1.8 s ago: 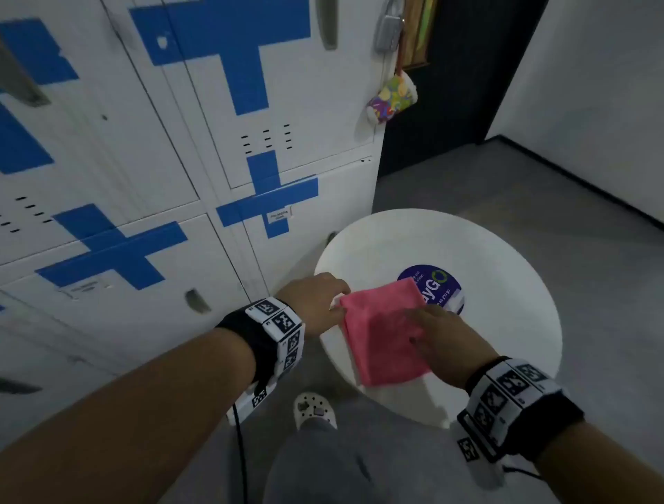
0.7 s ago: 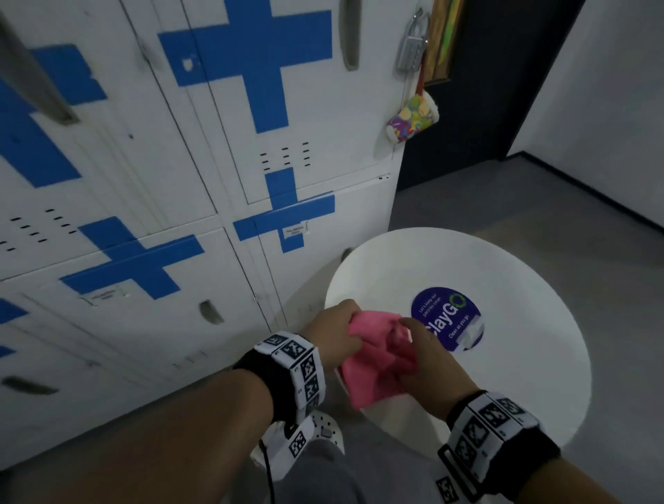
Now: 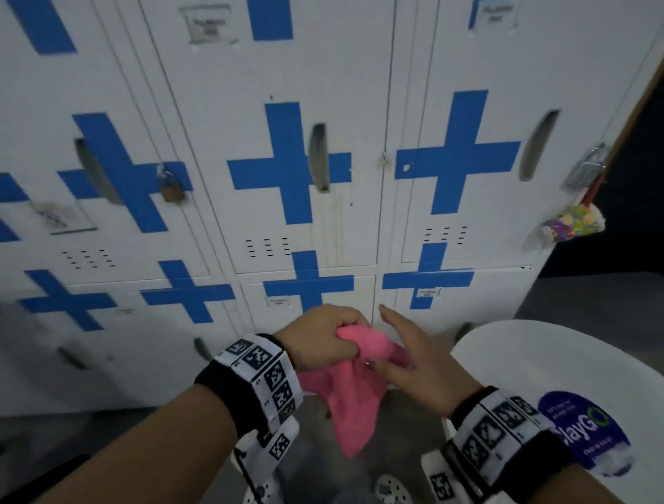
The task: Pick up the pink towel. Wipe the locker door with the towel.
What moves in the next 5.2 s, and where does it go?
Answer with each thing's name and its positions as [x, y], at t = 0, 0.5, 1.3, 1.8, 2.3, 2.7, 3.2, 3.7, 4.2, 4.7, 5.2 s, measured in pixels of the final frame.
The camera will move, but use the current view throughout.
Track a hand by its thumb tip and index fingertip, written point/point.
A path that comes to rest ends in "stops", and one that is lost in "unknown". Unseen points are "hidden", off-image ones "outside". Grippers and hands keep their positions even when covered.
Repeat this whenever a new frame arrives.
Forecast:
pink towel: [354, 383] [305, 310] [317, 232] [368, 190] [382, 87] [380, 83] [376, 117] [371, 122] [363, 70] [351, 104] [363, 95]
left hand: [357, 349]/[372, 341] [287, 274]/[294, 253] [325, 191]/[334, 169] [253, 137]/[238, 85] [252, 135]/[233, 89] stops
right hand: [362, 360]/[378, 304] [312, 310]/[316, 296] [307, 201]/[301, 204] [362, 166]/[362, 163] [341, 90]/[370, 27] [331, 100]/[348, 48] [342, 152]/[336, 95] [336, 136]/[353, 90] [316, 77]/[339, 21] [311, 137]/[309, 87] [320, 102]/[345, 51]

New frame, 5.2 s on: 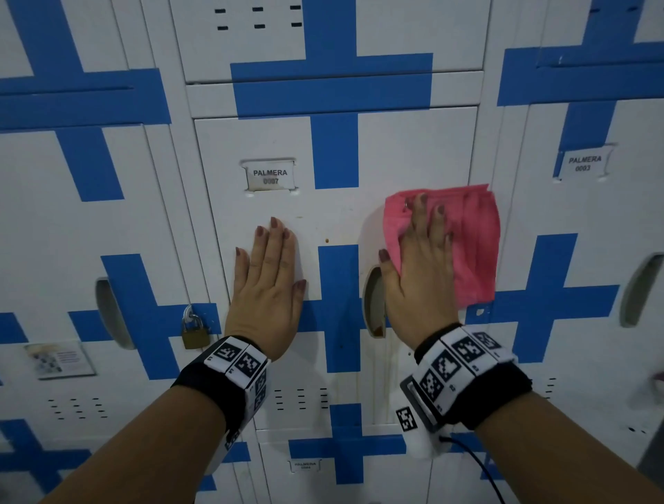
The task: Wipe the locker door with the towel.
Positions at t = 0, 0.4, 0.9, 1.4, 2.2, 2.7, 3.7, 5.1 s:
pink towel: [443, 246] [419, 212] [391, 262] [407, 251] [360, 240] [392, 274] [427, 279] [378, 287]
right hand: [388, 252]/[420, 200] [359, 231]/[369, 177] [353, 303]/[338, 254] [355, 274]/[365, 219] [322, 281]/[307, 233] [365, 313]/[343, 264] [395, 310]/[397, 258] [353, 329]/[331, 282]

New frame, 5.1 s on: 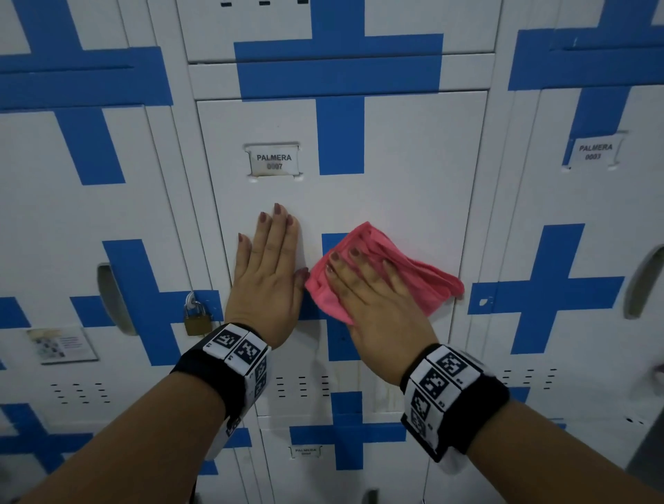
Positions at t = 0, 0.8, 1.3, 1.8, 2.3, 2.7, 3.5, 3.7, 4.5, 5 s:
pink towel: [380, 275] [363, 261] [367, 309] [356, 309] [331, 273] [299, 265] [296, 271] [295, 277] [308, 255] [315, 306]
left hand: [300, 265]/[283, 216] [296, 267]/[287, 218] [294, 272]/[286, 218] [338, 287]/[333, 229] [325, 243]/[324, 218] [313, 249]/[307, 202] [338, 284]/[325, 232] [334, 290]/[328, 245] [341, 254]/[329, 206] [349, 325]/[354, 283]
right hand: [354, 317]/[333, 270] [334, 302]/[312, 255] [339, 328]/[318, 313] [355, 253]/[337, 241] [385, 240]/[377, 243] [409, 255]/[418, 201] stops

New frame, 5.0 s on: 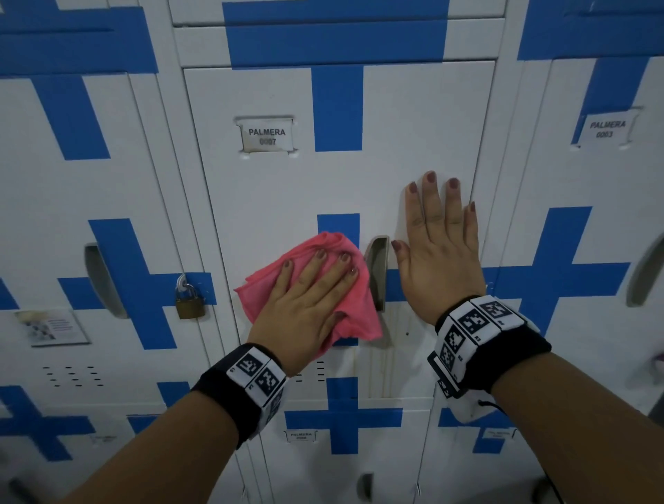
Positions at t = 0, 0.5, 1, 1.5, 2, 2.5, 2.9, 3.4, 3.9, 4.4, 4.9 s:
pink towel: [310, 290] [315, 313] [323, 280] [310, 332] [317, 306] [305, 333] [296, 341] [315, 353] [281, 372] [323, 342] [300, 368]
left hand: [344, 310]/[350, 267] [348, 323]/[339, 274] [356, 293]/[358, 250] [340, 350]/[346, 308] [350, 313]/[342, 268] [327, 359]/[348, 319] [323, 369]/[341, 325] [339, 382]/[357, 338] [312, 399]/[320, 352] [355, 368]/[366, 325] [303, 407]/[347, 360]
right hand: [402, 239]/[417, 185] [402, 239]/[417, 185] [403, 238]/[416, 185] [403, 239]/[418, 185] [403, 238]/[416, 185] [403, 237]/[416, 184] [404, 238]/[416, 183] [404, 273]/[411, 222] stops

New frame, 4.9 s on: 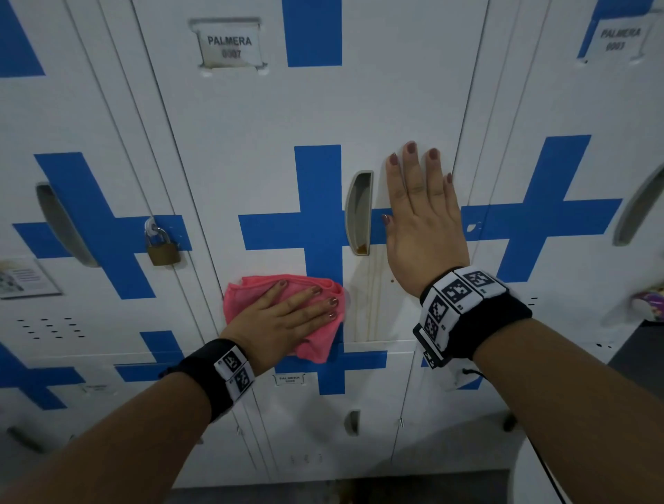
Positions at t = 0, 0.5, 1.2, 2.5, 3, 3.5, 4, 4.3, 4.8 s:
pink towel: [285, 315] [277, 312] [298, 331] [293, 339] [286, 353] [357, 358] [412, 357] [419, 359] [464, 274]
left hand: [290, 352]/[332, 305] [310, 330]/[313, 289] [296, 361]/[341, 328] [282, 371]/[333, 340] [322, 371]/[334, 347] [345, 303]/[361, 300] [409, 341]/[424, 334] [349, 290]/[360, 265] [329, 253]/[326, 197]
right hand: [394, 213]/[399, 156] [396, 213]/[400, 155] [395, 212]/[400, 155] [394, 213]/[400, 156] [392, 216]/[401, 157] [374, 350]/[374, 316] [381, 326]/[370, 339] [420, 316]/[409, 327] [452, 250]/[446, 257]

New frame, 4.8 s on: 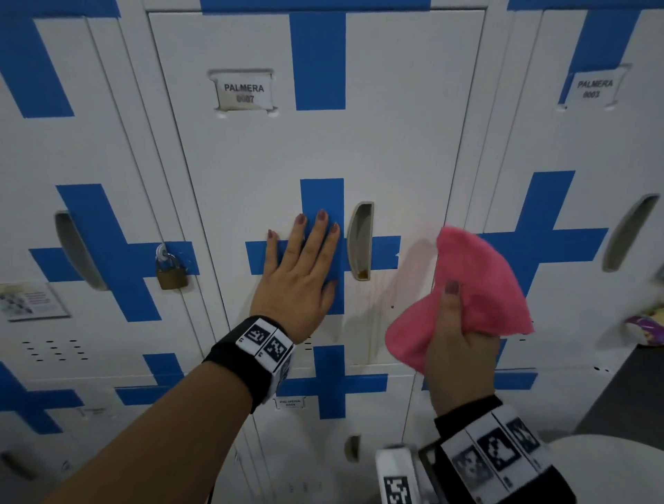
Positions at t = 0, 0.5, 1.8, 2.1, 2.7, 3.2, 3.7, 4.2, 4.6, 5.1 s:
pink towel: [461, 301] [402, 269] [389, 316] [384, 330] [375, 312] [386, 318] [400, 315] [375, 374] [398, 336] [378, 385]
left hand: [331, 278]/[329, 225] [331, 277]/[331, 225] [333, 276]/[330, 225] [333, 275]/[330, 225] [337, 275]/[331, 225] [333, 276]/[329, 226] [332, 276]/[330, 225] [333, 275]/[330, 225] [326, 289]/[330, 245] [323, 295]/[330, 254]
right hand: [448, 279]/[444, 285] [374, 302]/[377, 246] [355, 351]/[361, 293] [352, 364]/[361, 305] [340, 344]/[352, 287] [354, 353]/[367, 295] [369, 346]/[373, 290] [356, 419]/[347, 353] [369, 364]/[386, 311] [362, 423]/[349, 365]

